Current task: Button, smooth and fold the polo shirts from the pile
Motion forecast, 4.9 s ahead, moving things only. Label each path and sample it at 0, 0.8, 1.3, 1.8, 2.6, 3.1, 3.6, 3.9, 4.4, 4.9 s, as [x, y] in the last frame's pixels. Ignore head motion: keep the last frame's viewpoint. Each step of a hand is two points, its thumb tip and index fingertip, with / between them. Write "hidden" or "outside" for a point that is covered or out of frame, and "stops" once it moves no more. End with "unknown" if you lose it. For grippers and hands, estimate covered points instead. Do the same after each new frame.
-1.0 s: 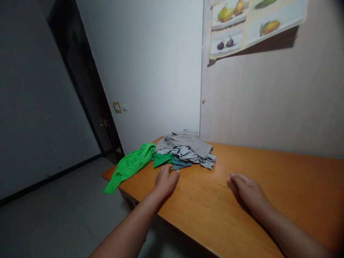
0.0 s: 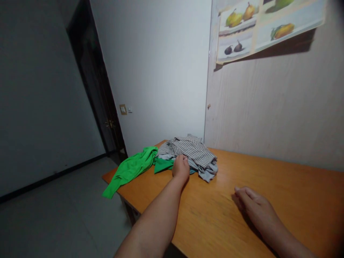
striped shirt: [189, 149] [188, 145] [155, 125] [154, 147] [152, 150] stops
light grey shirt: [203, 169] [200, 171] [171, 143] [167, 162] [166, 159] stops
dark green shirt: [164, 165] [164, 165] [164, 165] [164, 165] [164, 165] [164, 165] [164, 165] [164, 165] [186, 145] [187, 141]
left hand: [185, 159]/[187, 160] [197, 157]/[191, 149] [154, 133]/[150, 132] [147, 153]/[144, 148] [163, 167]/[156, 162] [161, 169]/[157, 162] [160, 168]/[156, 160] [166, 164]/[163, 155] [193, 157]/[193, 153] [180, 152]/[177, 144]
right hand: [235, 188]/[241, 204] [235, 188]/[238, 203] [234, 189]/[238, 203] [234, 189]/[240, 202] [230, 187]/[231, 198] [232, 189]/[230, 197] [231, 191]/[226, 193] [231, 191]/[227, 195] [232, 193]/[228, 197] [235, 194]/[233, 199]

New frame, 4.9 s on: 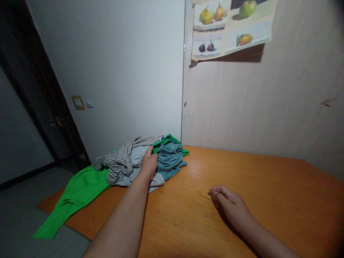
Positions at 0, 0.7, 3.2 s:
teal polo shirt: [170, 160] [169, 160] [237, 211]
dark green shirt: [164, 142] [163, 143] [191, 152]
left hand: [157, 155]/[154, 145] [157, 153]/[155, 145] [234, 233]/[230, 230]
right hand: [214, 193]/[212, 198] [179, 158]/[179, 163] unknown

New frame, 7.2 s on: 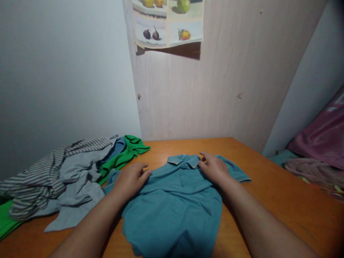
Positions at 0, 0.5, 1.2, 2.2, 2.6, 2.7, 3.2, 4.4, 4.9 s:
teal polo shirt: [175, 205] [176, 206] [182, 206] [183, 209] stops
left hand: [151, 171]/[148, 166] [171, 178]/[172, 179] [180, 173]/[174, 173] [184, 174]/[177, 175] [182, 173]/[176, 171] [182, 173]/[175, 172] [182, 173]/[175, 175] [180, 172]/[177, 168] [185, 177]/[180, 171]
right hand: [200, 162]/[200, 153] [188, 168]/[190, 169] [184, 170]/[184, 172] [185, 166]/[186, 168] [185, 169]/[184, 170] [184, 170]/[184, 170] [184, 172]/[185, 172] [188, 164]/[190, 166] [191, 161]/[193, 162]

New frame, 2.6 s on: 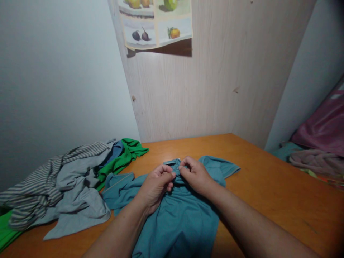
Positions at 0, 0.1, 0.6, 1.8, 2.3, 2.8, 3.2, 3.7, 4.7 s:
left hand: [177, 174]/[172, 172] [178, 174]/[171, 174] [177, 174]/[171, 176] [175, 173]/[173, 169] [181, 178]/[177, 172] [182, 178]/[178, 174] [184, 179]/[180, 175] [184, 179]/[180, 173] [180, 179]/[176, 179]
right hand: [181, 169]/[181, 170] [181, 170]/[181, 171] [180, 172]/[180, 173] [183, 164]/[186, 166] [186, 161]/[188, 162] [185, 164]/[187, 163] [184, 164]/[185, 162] [189, 164]/[189, 160] [182, 179]/[181, 174]

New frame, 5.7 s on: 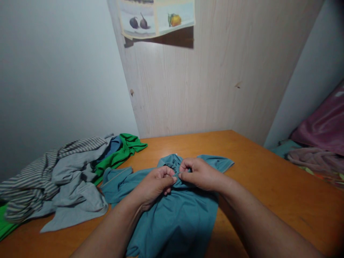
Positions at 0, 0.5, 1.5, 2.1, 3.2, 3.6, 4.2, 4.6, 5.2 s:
teal polo shirt: [176, 208] [177, 208] [177, 206] [178, 197] [179, 197] [179, 201] [178, 205] stops
left hand: [179, 179]/[174, 178] [175, 175]/[172, 176] [173, 168]/[172, 167] [174, 172]/[175, 169] [174, 171]/[176, 174] unknown
right hand: [182, 176]/[182, 177] [178, 176]/[180, 177] [188, 151]/[188, 155] unknown

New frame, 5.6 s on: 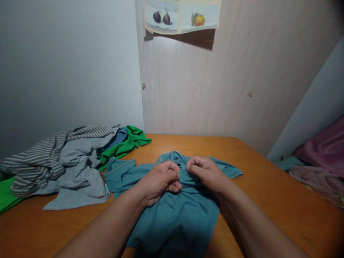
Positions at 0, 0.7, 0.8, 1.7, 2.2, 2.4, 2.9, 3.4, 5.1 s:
teal polo shirt: [178, 205] [177, 203] [177, 203] [179, 204] [177, 204] [177, 204] [173, 200] [173, 200] [170, 194]
left hand: [182, 177]/[179, 172] [181, 176]/[178, 174] [180, 175]/[178, 175] [180, 172]/[178, 173] [174, 163]/[176, 156] [178, 168]/[181, 166] [161, 148]/[159, 160] [164, 165]/[158, 158] [127, 143]/[121, 137]
right hand: [188, 168]/[188, 173] [184, 177]/[186, 177] [184, 177]/[186, 177] [183, 169]/[184, 171] [187, 164]/[188, 167] [185, 167]/[184, 169] [186, 180]/[188, 187] [193, 158]/[197, 161] [212, 160]/[201, 151]

